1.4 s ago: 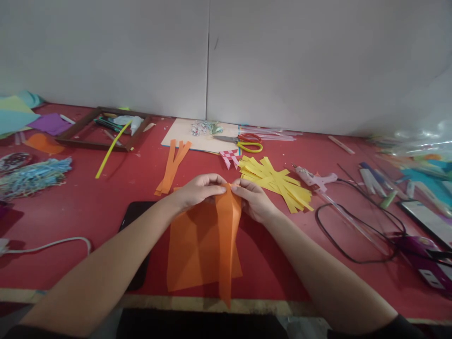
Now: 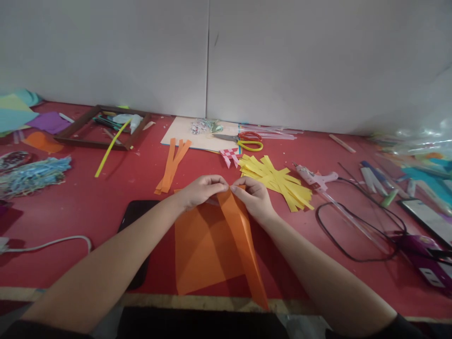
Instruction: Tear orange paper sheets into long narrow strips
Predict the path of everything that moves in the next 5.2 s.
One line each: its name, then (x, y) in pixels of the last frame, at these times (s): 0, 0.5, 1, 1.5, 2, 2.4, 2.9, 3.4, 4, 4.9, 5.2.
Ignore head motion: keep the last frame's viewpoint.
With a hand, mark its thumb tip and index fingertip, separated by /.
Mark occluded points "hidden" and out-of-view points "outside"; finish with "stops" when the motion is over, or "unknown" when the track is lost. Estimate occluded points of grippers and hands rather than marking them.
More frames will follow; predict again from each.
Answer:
long orange paper strip: (244, 232) (246, 231) (236, 220) (234, 219) (234, 219) (234, 220) (240, 222) (236, 210) (237, 203) (236, 198) (237, 195)
long orange paper strip: (237, 234) (237, 231) (230, 220) (226, 221) (226, 221) (227, 221) (230, 220) (225, 212) (227, 205) (227, 201) (226, 196)
left hand: (230, 187)/(226, 190) (228, 182)/(223, 188) (228, 176)/(223, 185) (231, 180)/(221, 185) (229, 179)/(219, 185) (229, 179)/(220, 184) (229, 177)/(221, 185) (231, 180)/(224, 186) (228, 177)/(218, 186) (231, 183)/(224, 186) (227, 179)/(223, 184)
right hand: (230, 186)/(233, 190) (234, 183)/(237, 190) (237, 179)/(240, 187) (235, 180)/(240, 189) (235, 181)/(239, 188) (235, 181)/(240, 189) (237, 179)/(241, 188) (236, 181)/(240, 189) (238, 179)/(243, 187) (236, 180)/(235, 184) (238, 178)/(238, 182)

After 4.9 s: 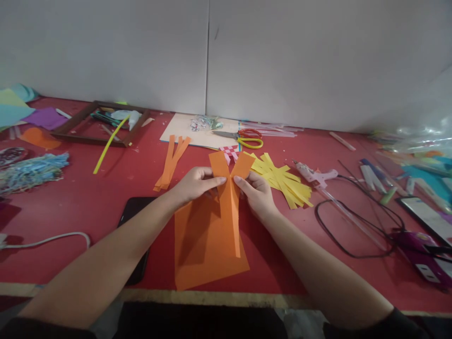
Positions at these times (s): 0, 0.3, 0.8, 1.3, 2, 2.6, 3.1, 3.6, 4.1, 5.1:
long orange paper strip: (235, 195) (236, 192) (236, 190) (237, 186) (237, 181) (240, 174) (237, 170) stops
long orange paper strip: (226, 198) (225, 193) (225, 192) (224, 189) (224, 180) (220, 175) (218, 172) stops
left hand: (231, 180)/(224, 184) (227, 176)/(222, 181) (229, 182)/(227, 180) (227, 180)/(226, 176) (232, 187)/(227, 188) (230, 182)/(225, 181) (234, 188)/(228, 188) (231, 184)/(228, 184) (235, 191)/(229, 192) (232, 188)/(229, 185)

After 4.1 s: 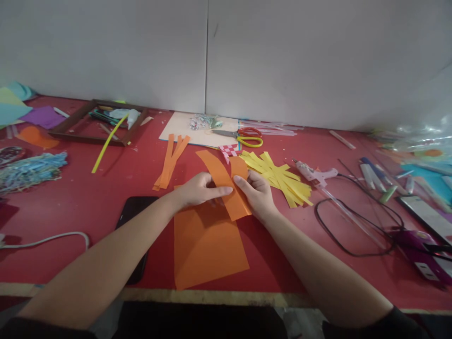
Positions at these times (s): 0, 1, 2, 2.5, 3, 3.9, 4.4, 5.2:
long orange paper strip: (239, 167) (237, 167) (237, 164) (240, 162) (236, 161) (243, 157) (249, 156) (232, 171)
long orange paper strip: (218, 169) (217, 167) (216, 167) (217, 166) (216, 165) (213, 165) (212, 168) (218, 194)
left hand: (235, 191)/(229, 191) (232, 187)/(228, 184) (233, 186)/(226, 187) (234, 188)/(228, 189) (233, 184)/(227, 187) (233, 181)/(224, 187) (233, 183)/(221, 193) (222, 163)/(218, 164)
right hand: (236, 176)/(236, 180) (233, 178)/(237, 187) (233, 178)/(233, 182) (236, 176)/(235, 179) (235, 176)/(238, 185) (240, 172)/(240, 179) (248, 168)/(250, 178) (236, 183)/(236, 188)

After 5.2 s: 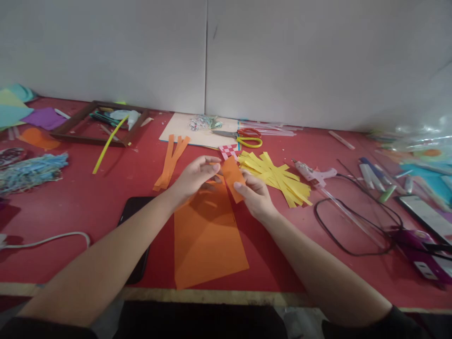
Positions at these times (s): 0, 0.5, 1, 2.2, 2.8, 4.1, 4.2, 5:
long orange paper strip: (232, 171) (215, 167) (233, 175) (260, 181) (268, 187) (268, 170) stops
left hand: (222, 163)/(218, 164) (203, 150)/(189, 139) (217, 174)/(210, 171) (222, 179)/(220, 178) (230, 187)/(227, 174) (229, 179)/(224, 173) (229, 181)/(224, 175) (229, 180)/(227, 178)
right hand: (236, 183)/(236, 189) (240, 182)/(242, 190) (252, 172)/(257, 165) (227, 186)/(221, 187) (232, 184)/(226, 183) (231, 181)/(233, 192) (231, 179)/(233, 190) (233, 179)/(232, 187)

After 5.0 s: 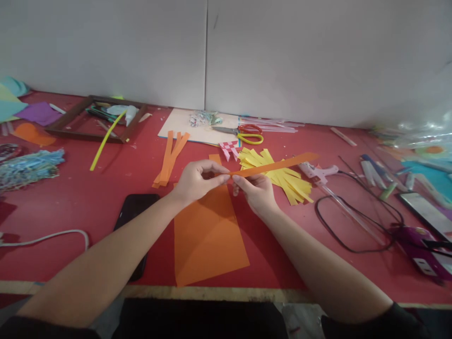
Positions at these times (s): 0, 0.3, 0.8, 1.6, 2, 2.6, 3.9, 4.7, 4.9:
long orange paper strip: (270, 167) (273, 168) (273, 169) (275, 173) (272, 174) (270, 175) (259, 163) stops
left hand: (230, 177)/(228, 175) (229, 176)/(227, 175) (231, 179)/(227, 174) (222, 170)/(212, 165) (229, 183)/(223, 164) (227, 181)/(217, 166) (228, 176)/(221, 165) (229, 183)/(226, 172) (232, 185)/(228, 171)
right hand: (234, 176)/(233, 184) (234, 175)/(233, 180) (234, 175)/(232, 180) (241, 168)/(240, 174) (232, 175)/(233, 183) (232, 174)/(233, 183) (239, 169)/(244, 181) (234, 174)/(239, 183) (233, 175)/(237, 185)

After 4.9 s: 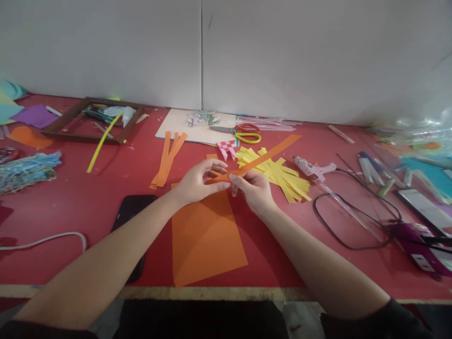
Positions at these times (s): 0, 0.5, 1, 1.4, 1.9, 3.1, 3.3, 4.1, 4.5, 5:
long orange paper strip: (255, 163) (255, 165) (256, 162) (253, 165) (246, 167) (239, 168) (240, 167) (235, 170) (233, 176) (233, 177)
left hand: (230, 185)/(225, 170) (227, 183)/(221, 170) (217, 173)/(207, 160) (227, 179)/(221, 175) (230, 181)/(223, 179) (227, 180)/(219, 177) (226, 181)/(219, 175) (226, 184)/(230, 183) (227, 187)/(233, 186) (228, 188)/(234, 186)
right hand: (230, 175)/(235, 185) (229, 175)/(234, 187) (245, 163)/(251, 176) (231, 176)/(235, 184) (235, 172)/(238, 181) (230, 175)/(235, 183) (231, 174)/(235, 182) (233, 172)/(235, 183) (236, 168)/(240, 180) (237, 168)/(242, 180)

